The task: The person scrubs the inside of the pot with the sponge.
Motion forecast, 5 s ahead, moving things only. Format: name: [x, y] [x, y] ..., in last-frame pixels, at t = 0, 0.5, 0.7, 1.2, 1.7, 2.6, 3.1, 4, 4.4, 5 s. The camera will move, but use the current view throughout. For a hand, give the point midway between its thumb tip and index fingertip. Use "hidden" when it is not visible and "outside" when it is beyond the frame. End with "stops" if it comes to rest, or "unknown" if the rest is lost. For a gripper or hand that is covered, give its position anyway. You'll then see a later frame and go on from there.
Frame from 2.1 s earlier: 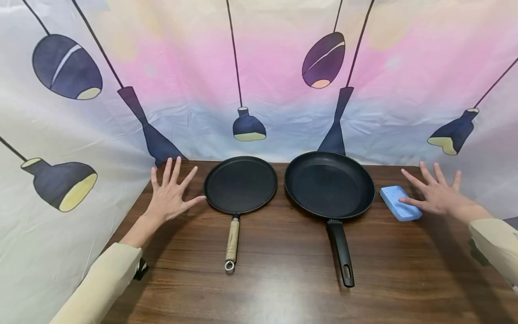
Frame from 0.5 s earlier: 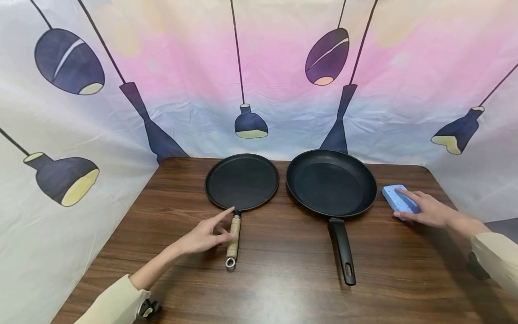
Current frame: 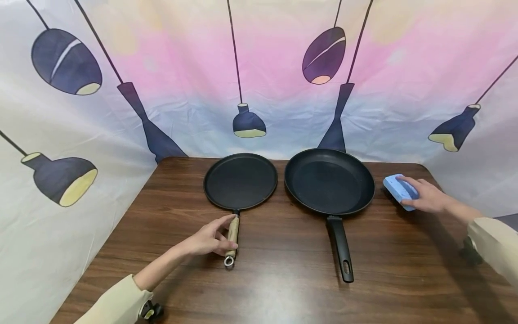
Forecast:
blue sponge: [401, 191] [376, 171] [361, 168] [327, 164] [282, 171] [255, 178] [249, 187] [223, 192] [216, 180] [219, 172]
right hand: [395, 189] [369, 169] [355, 168] [321, 166] [275, 173] [249, 182] [243, 192] [219, 197] [214, 183] [215, 176]

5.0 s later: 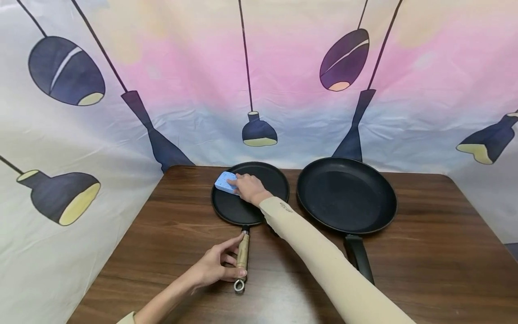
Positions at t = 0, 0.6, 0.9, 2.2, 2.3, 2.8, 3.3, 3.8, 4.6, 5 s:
blue sponge: [227, 183] [259, 173] [263, 176] [257, 201] [254, 204] [245, 208] [245, 207] [236, 206] [229, 180] [250, 171]
right hand: [223, 186] [253, 178] [259, 184] [253, 207] [251, 209] [242, 213] [241, 212] [234, 211] [225, 183] [247, 175]

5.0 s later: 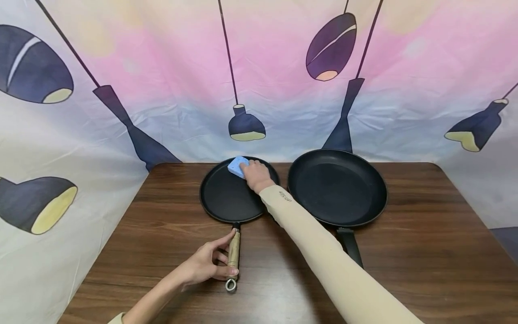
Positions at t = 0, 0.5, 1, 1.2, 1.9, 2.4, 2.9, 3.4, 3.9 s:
blue sponge: [239, 167] [254, 177] [252, 192] [245, 198] [223, 206] [213, 189] [224, 172] [247, 168] [256, 183]
right hand: [236, 171] [247, 181] [247, 197] [242, 203] [219, 213] [208, 194] [218, 176] [243, 170] [250, 185]

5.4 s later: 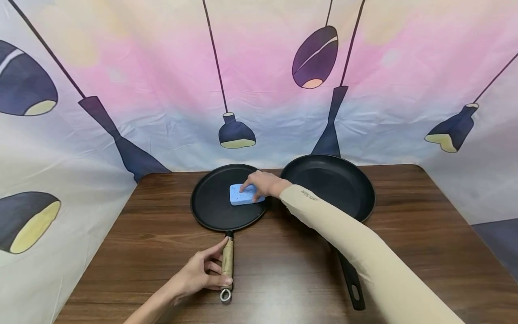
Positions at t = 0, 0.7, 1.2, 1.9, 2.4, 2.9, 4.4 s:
blue sponge: [244, 194] [239, 174] [240, 178] [242, 200] [238, 213] [236, 196] [230, 204]
right hand: [239, 198] [234, 178] [236, 181] [237, 205] [236, 214] [231, 200] [226, 209]

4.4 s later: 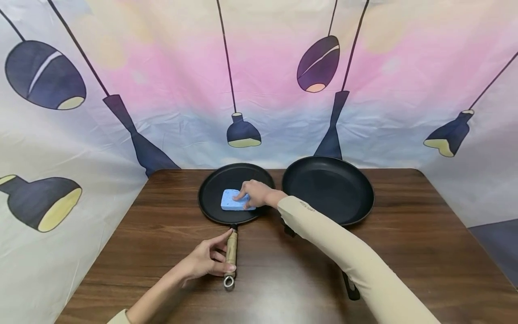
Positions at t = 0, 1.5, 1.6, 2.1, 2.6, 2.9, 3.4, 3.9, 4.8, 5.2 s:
blue sponge: [236, 200] [226, 180] [227, 177] [228, 175] [227, 178] [225, 188] [229, 207] [228, 210] [215, 182] [211, 193]
right hand: [231, 204] [222, 184] [223, 181] [223, 178] [223, 180] [222, 190] [225, 209] [224, 215] [211, 184] [207, 196]

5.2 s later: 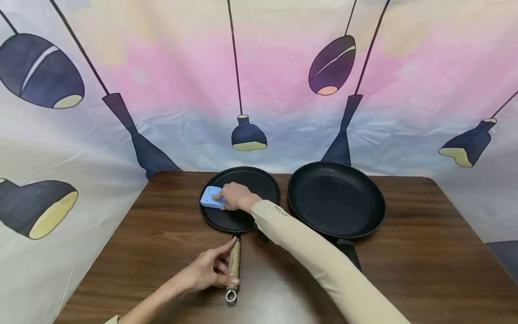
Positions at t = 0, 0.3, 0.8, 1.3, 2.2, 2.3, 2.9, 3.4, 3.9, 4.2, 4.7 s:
blue sponge: [214, 197] [225, 212] [245, 210] [250, 176] [222, 207] [229, 203] [305, 167] [329, 171] [339, 171] [344, 170] [361, 177]
left hand: [231, 259] [231, 259] [231, 258] [232, 258] [232, 259] [231, 258] [295, 241] [338, 258] [356, 271] stops
right hand: [210, 201] [222, 218] [244, 213] [243, 180] [218, 212] [224, 208] [300, 173] [327, 174] [337, 173] [343, 172] [360, 177]

